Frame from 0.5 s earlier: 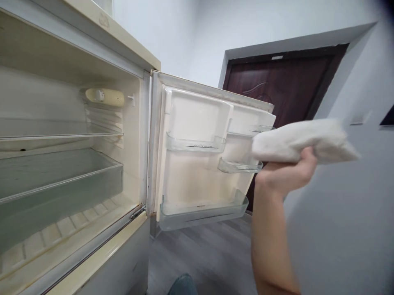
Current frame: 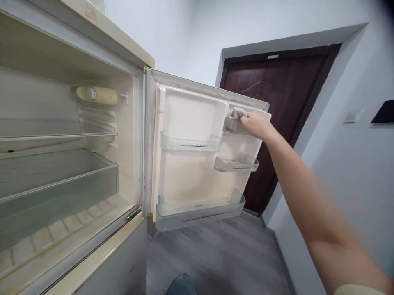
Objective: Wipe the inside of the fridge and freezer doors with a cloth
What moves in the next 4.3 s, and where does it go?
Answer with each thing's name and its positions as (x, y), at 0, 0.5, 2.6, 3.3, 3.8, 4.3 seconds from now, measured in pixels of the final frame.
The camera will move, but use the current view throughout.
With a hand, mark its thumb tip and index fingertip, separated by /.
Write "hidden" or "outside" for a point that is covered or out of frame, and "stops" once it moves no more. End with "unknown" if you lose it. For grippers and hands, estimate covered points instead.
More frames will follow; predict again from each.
white cleaning cloth: (239, 114) (292, 87) (260, 124) (253, 114) (355, 84) (294, 119)
fridge door with clear shelves: (204, 154) (213, 157) (214, 154) (211, 156) stops
right hand: (239, 119)/(238, 124) (314, 75)/(307, 57) (261, 122)/(266, 123) (252, 114)/(258, 121) outside/(378, 66) (291, 134)/(298, 114)

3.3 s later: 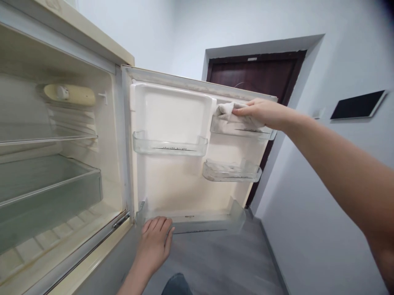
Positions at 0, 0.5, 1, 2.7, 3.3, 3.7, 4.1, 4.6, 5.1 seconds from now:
white cleaning cloth: (233, 112) (313, 85) (268, 117) (238, 115) (235, 115) (224, 126) (267, 151) (260, 141) (251, 150)
right hand: (232, 112)/(238, 119) (342, 80)/(328, 71) (266, 130)/(270, 112) (241, 126)/(238, 117) (235, 127)/(234, 118) (228, 142)/(224, 124) (270, 150)/(268, 147) (261, 139)/(261, 135) (256, 144)/(256, 142)

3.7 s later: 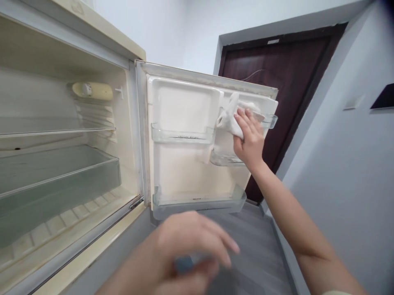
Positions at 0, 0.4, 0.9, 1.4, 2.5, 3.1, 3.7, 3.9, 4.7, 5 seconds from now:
white cleaning cloth: (233, 117) (281, 144) (273, 133) (261, 142) (224, 134) (274, 110) (236, 132) (235, 137) (230, 135) (234, 143)
left hand: (209, 237)/(224, 237) (184, 210)/(192, 198) stops
right hand: (237, 133)/(233, 115) (285, 144)/(282, 140) (274, 131)/(275, 127) (267, 136)/(268, 134) (230, 127)/(234, 125) (268, 129)/(277, 107) (235, 145)/(224, 137) (241, 141)/(226, 135) (236, 143)/(222, 132) (244, 151)/(229, 145)

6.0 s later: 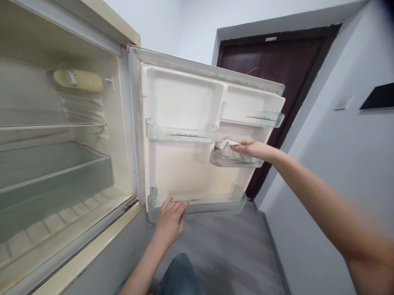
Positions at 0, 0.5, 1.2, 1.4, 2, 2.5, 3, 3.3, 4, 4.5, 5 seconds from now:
white cleaning cloth: (227, 147) (272, 146) (211, 153) (222, 156) (271, 192) (263, 160) (209, 167) (209, 181) (215, 169) (234, 174) (222, 174)
right hand: (231, 146)/(229, 151) (284, 134)/(274, 135) (215, 158)/(209, 148) (231, 160)/(228, 154) (280, 181)/(280, 185) (252, 162)/(265, 156) (201, 180)/(205, 165) (217, 179)/(213, 173) (239, 160)/(230, 151) (260, 172)/(254, 163) (235, 183)/(237, 166)

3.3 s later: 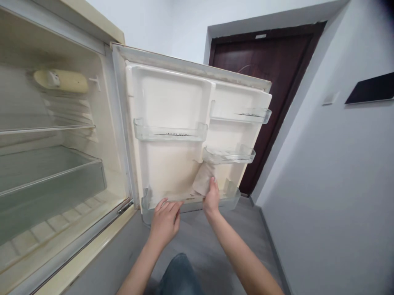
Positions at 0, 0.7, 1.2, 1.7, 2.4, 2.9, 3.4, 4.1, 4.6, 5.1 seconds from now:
white cleaning cloth: (202, 179) (207, 168) (225, 172) (214, 172) (197, 164) (178, 166) (158, 154) (150, 153) (154, 180) (156, 162)
fridge door with clear shelves: (193, 139) (194, 139) (196, 138) (196, 138) (199, 138) (199, 137) (200, 140) stops
left hand: (178, 210)/(185, 202) (178, 210)/(186, 202) (178, 211)/(185, 203) (178, 211)/(185, 202) (177, 212)/(185, 204) (178, 210)/(184, 205) (177, 211)/(185, 202) (176, 213)/(185, 204) (177, 213)/(185, 204) (162, 218)/(166, 202)
right hand: (210, 177)/(206, 172) (231, 158)/(221, 149) (250, 169)/(245, 159) (226, 181)/(228, 163) (190, 180)/(201, 157) (182, 178)/(182, 163) (150, 166)/(158, 148) (144, 161)/(144, 147) (154, 177)/(151, 179) (158, 179)/(150, 162)

